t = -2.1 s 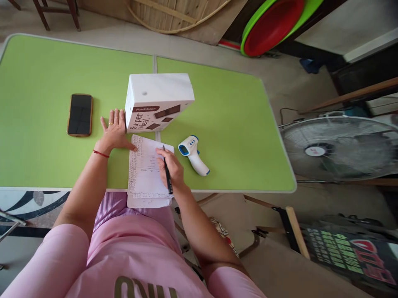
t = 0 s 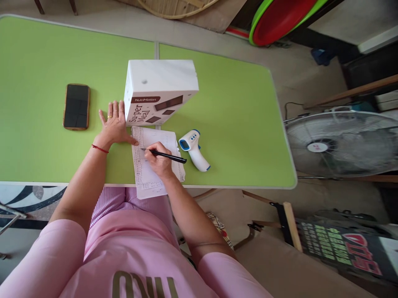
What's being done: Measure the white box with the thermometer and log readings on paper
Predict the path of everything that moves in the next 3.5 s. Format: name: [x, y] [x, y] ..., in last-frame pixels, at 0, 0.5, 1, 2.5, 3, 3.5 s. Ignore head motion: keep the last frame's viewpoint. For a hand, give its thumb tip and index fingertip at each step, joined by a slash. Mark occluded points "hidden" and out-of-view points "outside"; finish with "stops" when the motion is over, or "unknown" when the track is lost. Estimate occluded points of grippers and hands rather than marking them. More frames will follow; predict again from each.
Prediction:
black pen: [165, 155] [167, 155] [169, 155] [172, 155] [165, 152] [158, 149]
right hand: [144, 150]/[148, 154] [145, 149]/[149, 153] [148, 148]/[151, 152] [152, 147]/[154, 152] [146, 147]/[148, 150] [139, 145]/[143, 148]

